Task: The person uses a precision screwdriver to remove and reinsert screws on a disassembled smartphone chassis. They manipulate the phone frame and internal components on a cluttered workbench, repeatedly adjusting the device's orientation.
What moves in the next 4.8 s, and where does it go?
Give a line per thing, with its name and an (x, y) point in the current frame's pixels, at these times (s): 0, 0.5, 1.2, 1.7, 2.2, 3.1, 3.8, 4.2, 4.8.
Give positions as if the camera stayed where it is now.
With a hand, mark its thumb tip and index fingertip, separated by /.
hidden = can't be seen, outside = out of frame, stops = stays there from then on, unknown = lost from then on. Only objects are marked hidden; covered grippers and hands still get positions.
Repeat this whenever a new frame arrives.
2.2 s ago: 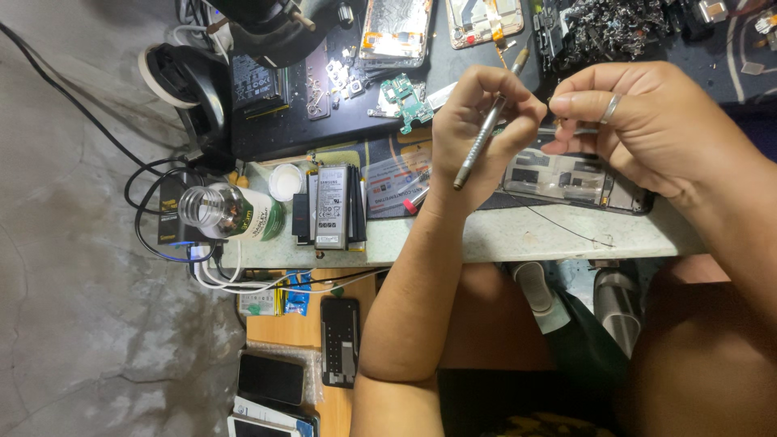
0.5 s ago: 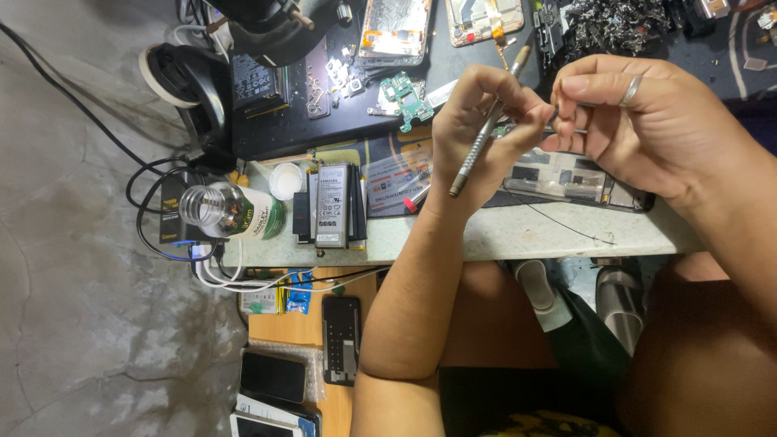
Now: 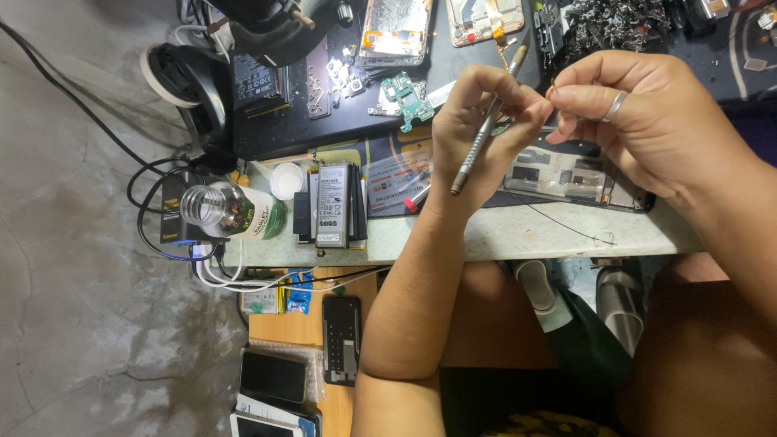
tiny gold flex cable piece: (551, 95) (545, 105) (552, 103) (555, 112) (553, 115) (555, 114) (556, 115) (556, 117) (550, 102)
left hand: (547, 108)/(520, 104) (535, 107)/(511, 101) (536, 111)/(511, 103) (543, 118)/(517, 100) (541, 119)/(513, 106) (543, 121)/(516, 109) (543, 121)/(514, 109) (539, 124)/(516, 106) (531, 107)/(504, 102)
right hand: (565, 92)/(558, 91) (558, 113)/(557, 112) (560, 107)/(560, 108) (565, 121)/(568, 121) (563, 123)/(567, 121) (568, 122)/(571, 122) (565, 123)/(568, 122) (564, 125)/(567, 122) (566, 110)/(559, 91)

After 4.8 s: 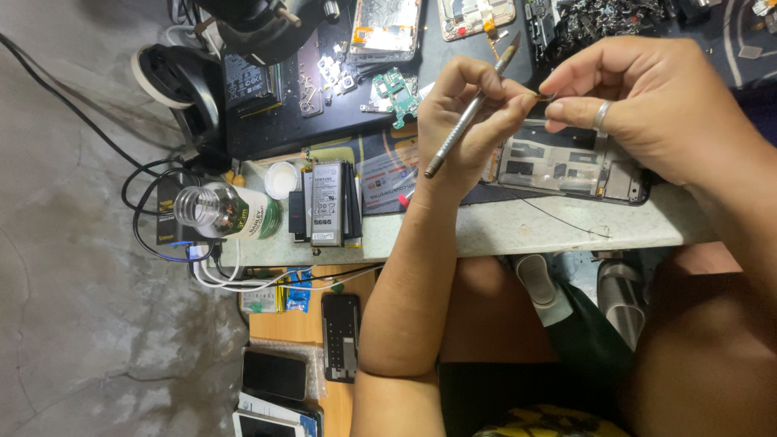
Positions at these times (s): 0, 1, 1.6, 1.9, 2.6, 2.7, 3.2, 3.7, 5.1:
silver precision knife tool: (470, 113) (470, 113) (440, 106) (453, 104) (386, 119) (385, 113) (381, 114) (396, 115) (446, 103)
gray disassembled smartphone chassis: (563, 160) (563, 160) (563, 160) (563, 160) (563, 160) (563, 160) (563, 160) (563, 160) (532, 57)
small black strip: hidden (543, 108) (507, 188) (492, 221) stops
left hand: (522, 101)/(496, 98) (527, 99)/(499, 98) (494, 81)/(468, 84) (508, 88)/(483, 87) (404, 74)/(394, 88) (405, 73)/(396, 89) (405, 74)/(393, 87) (410, 80)/(407, 83) (502, 87)/(469, 74)
right hand: (557, 104)/(550, 85) (559, 105)/(569, 74) (548, 195)/(539, 168) (547, 107)/(542, 96) (509, 50)/(520, 44) (508, 40)/(520, 34) (547, 22)/(552, 22) (673, 107)/(668, 97) (584, 144)/(611, 43)

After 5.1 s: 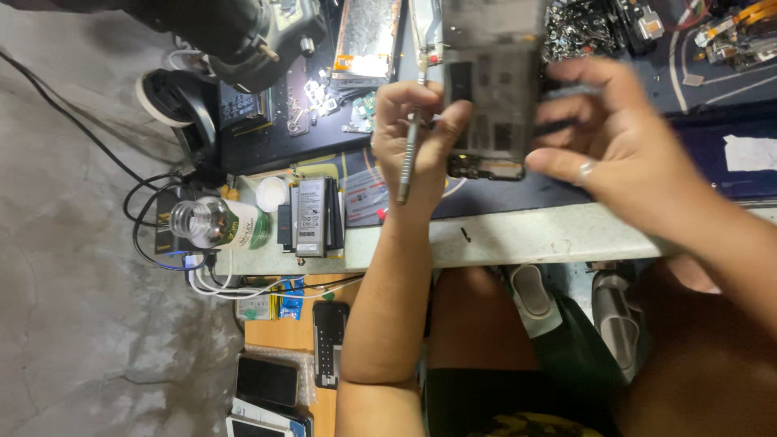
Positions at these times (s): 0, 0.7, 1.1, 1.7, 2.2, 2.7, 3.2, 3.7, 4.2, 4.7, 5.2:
silver precision knife tool: (413, 127) (406, 126) (404, 128) (377, 136) (383, 129) (453, 134) (445, 150) (420, 252) (430, 255) stops
gray disassembled smartphone chassis: (490, 85) (527, 108) (522, 106) (494, 77) (495, 104) (497, 182) (535, 175) (524, 180) stops
left hand: (462, 113)/(431, 102) (445, 105)/(427, 88) (441, 102)/(424, 88) (406, 99)/(387, 99) (416, 103)/(393, 100) (491, 116)/(487, 108) (476, 124)/(471, 95) (448, 235)/(439, 221) (454, 238)/(445, 229) (456, 235)/(445, 229) (455, 231)/(441, 228)
right hand: (538, 163)/(554, 74) (583, 110)/(563, 83) (578, 108)/(560, 83) (567, 128)/(581, 92) (570, 128)/(600, 101) (538, 220)/(545, 201) (548, 236)/(517, 213) (526, 249)/(521, 228) (530, 244)/(527, 230) (506, 242)/(506, 223) (496, 241)/(505, 226)

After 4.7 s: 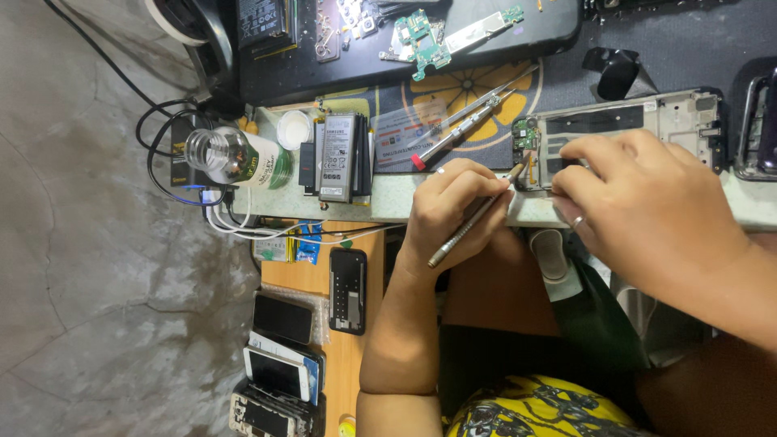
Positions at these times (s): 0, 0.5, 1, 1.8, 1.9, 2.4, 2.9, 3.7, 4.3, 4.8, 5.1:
silver precision knife tool: (477, 215) (475, 213) (473, 206) (495, 218) (498, 221) (512, 228) stops
gray disassembled smartphone chassis: (613, 136) (613, 136) (613, 136) (581, 157) (582, 156) (579, 159) (581, 159) (580, 159) (581, 163) (584, 166) (590, 164)
left hand: (510, 194)/(499, 187) (510, 189)/(494, 185) (508, 183)/(493, 178) (518, 188)/(510, 187) (521, 187)/(514, 184) (532, 182)/(521, 188) (531, 185)/(519, 189) (532, 186)/(520, 188) (534, 185)/(523, 191) (531, 196)/(523, 186) (532, 190)/(528, 183)
right hand: (569, 208)/(574, 184) (557, 205)/(571, 188) (572, 207)/(580, 175) (546, 199)/(546, 111) (546, 199)/(544, 117) (550, 194)/(544, 121) (550, 197)/(546, 120) (550, 198)/(548, 121) (551, 196)/(540, 134) (551, 204)/(555, 145) (553, 203)/(557, 147)

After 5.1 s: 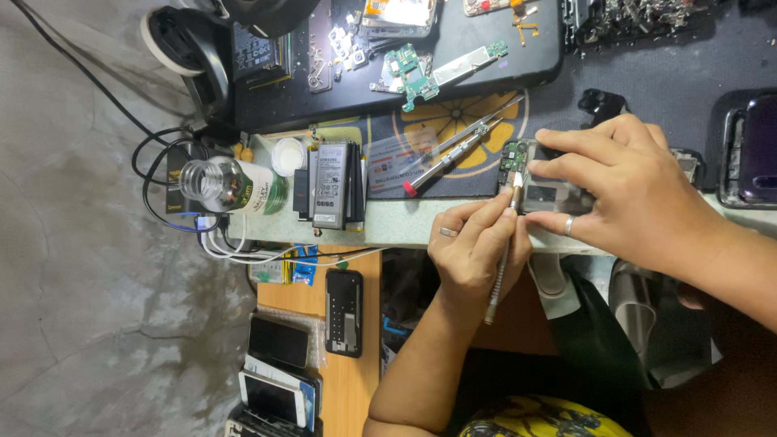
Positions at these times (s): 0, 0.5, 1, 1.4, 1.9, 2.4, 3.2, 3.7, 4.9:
silver precision knife tool: (504, 251) (510, 251) (512, 250) (497, 241) (493, 254) (496, 250) (485, 247) (473, 246) (497, 252)
gray disassembled smartphone chassis: (573, 189) (573, 193) (569, 188) (566, 189) (565, 186) (565, 186) (564, 188) (563, 209) (558, 205)
left hand: (519, 214)/(513, 209) (522, 211)/(517, 210) (523, 208)/(516, 210) (517, 206)/(507, 204) (512, 213)/(502, 214) (511, 213)/(498, 211) (513, 215)/(501, 201) (507, 215)/(498, 201) (521, 221)/(512, 206)

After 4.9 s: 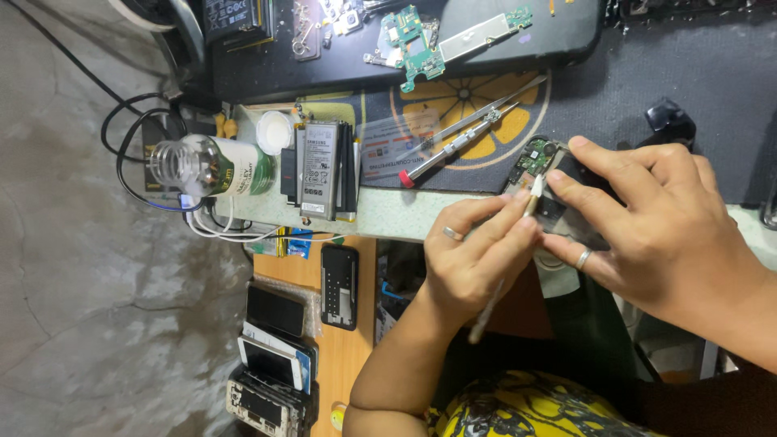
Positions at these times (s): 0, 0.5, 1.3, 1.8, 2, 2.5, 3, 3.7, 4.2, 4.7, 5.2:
silver precision knife tool: (506, 261) (514, 262) (522, 262) (516, 265) (515, 266) (517, 264) (518, 265) (521, 264) (473, 275) (443, 244) (449, 250)
left hand: (536, 227)/(528, 212) (535, 233)/(529, 215) (536, 230)/(536, 216) (537, 224)/(529, 216) (536, 227)/(531, 217) (534, 228)/(532, 216) (537, 228)/(535, 217) (537, 229)/(535, 221) (510, 222)/(494, 225) (488, 207)/(469, 201) (494, 213)/(476, 210)

